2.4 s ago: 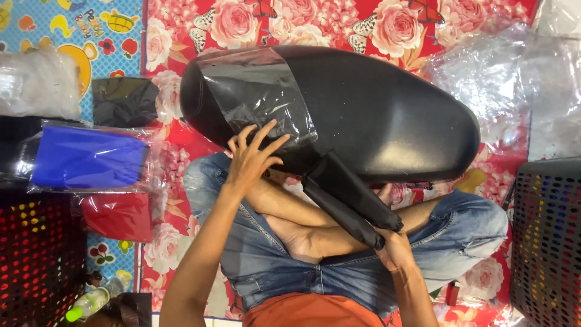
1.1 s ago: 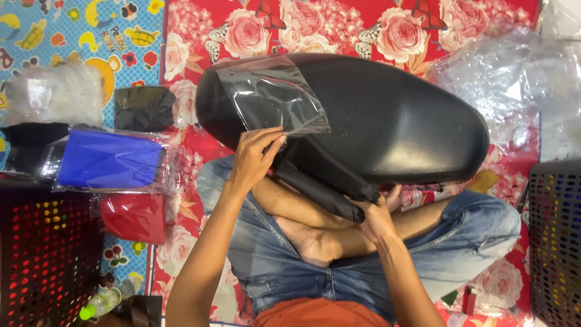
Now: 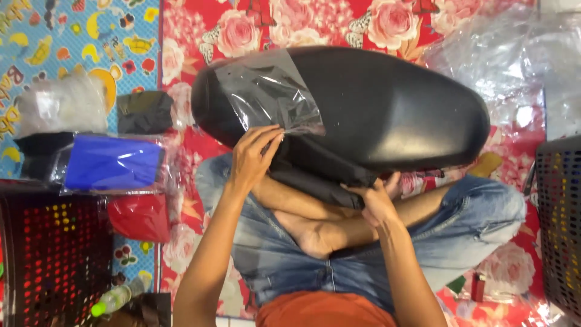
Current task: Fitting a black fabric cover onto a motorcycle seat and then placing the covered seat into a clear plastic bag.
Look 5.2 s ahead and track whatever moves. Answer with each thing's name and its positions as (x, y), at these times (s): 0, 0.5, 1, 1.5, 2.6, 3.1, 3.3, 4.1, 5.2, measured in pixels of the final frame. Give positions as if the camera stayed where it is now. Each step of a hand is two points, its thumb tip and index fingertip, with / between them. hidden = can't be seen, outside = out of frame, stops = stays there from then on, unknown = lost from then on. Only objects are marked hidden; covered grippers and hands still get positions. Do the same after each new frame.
clear plastic bag: (271, 95) (269, 106) (278, 112) (294, 118) (298, 109) (299, 107) (299, 115) (291, 102) (367, 111)
folded black fabric cover: (322, 173) (323, 159) (314, 148) (319, 146) (316, 141) (319, 138) (321, 142) (304, 111) (368, 114)
left hand: (281, 136)/(284, 132) (283, 144)/(288, 139) (309, 154)/(313, 150) (300, 167)/(269, 152) (286, 144)/(294, 140) (307, 161)/(307, 150) (308, 157)/(310, 153) (318, 169)/(302, 155) (358, 171)/(351, 170)
right hand: (348, 193)/(347, 183) (355, 179)/(369, 166) (343, 178)/(350, 169) (335, 167)/(358, 167) (345, 153)/(335, 149) (348, 148)/(355, 163) (348, 149)/(357, 164) (336, 126)/(340, 135) (389, 155)/(403, 149)

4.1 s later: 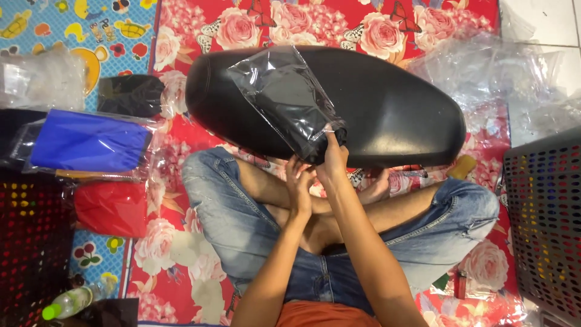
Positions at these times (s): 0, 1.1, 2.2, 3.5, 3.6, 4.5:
clear plastic bag: (287, 100) (361, 111) (351, 95) (344, 103) (345, 105) (335, 100)
folded black fabric cover: (298, 111) (360, 116) (352, 97) (344, 105) (344, 107) (335, 100)
left hand: (311, 165)/(294, 153) (352, 166)/(345, 165) (394, 140)/(410, 131) (341, 162)/(342, 167) (338, 165)/(339, 168) (333, 138)/(325, 144)
right hand: (329, 126)/(330, 137) (379, 154)/(390, 151) (380, 139)/(376, 133) (370, 129)/(376, 132) (374, 131)/(371, 133) (374, 119)/(363, 133)

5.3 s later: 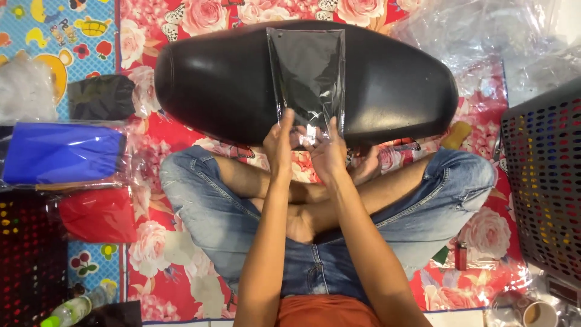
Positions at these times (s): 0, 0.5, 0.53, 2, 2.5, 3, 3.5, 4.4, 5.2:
clear plastic bag: (308, 84) (311, 83) (310, 82) (310, 93) (308, 92) (305, 94) (304, 96) (306, 101) (277, 117)
folded black fabric cover: (308, 80) (311, 81) (310, 80) (310, 93) (307, 90) (305, 92) (304, 94) (306, 95) (281, 114)
left hand: (289, 111)/(290, 120) (297, 123)/(292, 123) (297, 122)/(292, 123) (295, 125)/(291, 129) (294, 128)/(291, 131) (294, 128)/(290, 132) (293, 130)/(289, 132) (289, 128)/(282, 130) (280, 185)/(269, 168)
right hand: (338, 116)/(322, 125) (372, 138)/(378, 134) (364, 129)/(369, 122) (276, 87)/(283, 58) (276, 93)/(281, 65) (275, 97)/(282, 65) (273, 94)/(280, 65) (354, 101)/(357, 114) (280, 139)/(281, 141)

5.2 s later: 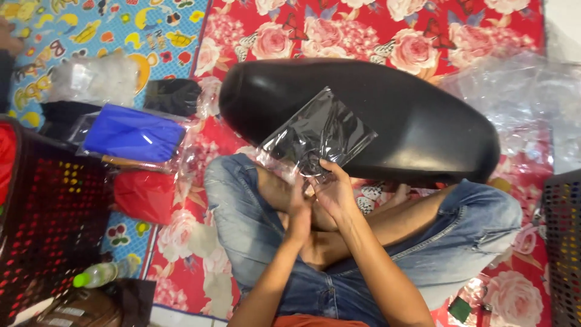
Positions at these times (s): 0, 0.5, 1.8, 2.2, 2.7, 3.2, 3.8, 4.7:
clear plastic bag: (318, 138) (299, 139) (191, 114) (202, 111) (195, 111) (195, 111) (195, 111) hidden
folded black fabric cover: (322, 136) (304, 139) (192, 114) (202, 111) (195, 111) (195, 111) (195, 111) hidden
left hand: (305, 199)/(298, 182) (299, 149)/(287, 151) (158, 110)/(156, 117) (167, 108)/(148, 106) (182, 89)/(167, 77) (201, 96)/(185, 86) (297, 76)/(290, 45) (231, 57)/(212, 50)
right hand: (319, 156)/(319, 159) (310, 170)/(303, 169) (301, 198)/(302, 191) (305, 200)/(306, 195) (311, 200)/(311, 194) (304, 196)/(305, 190) (300, 184)/(305, 181) outside

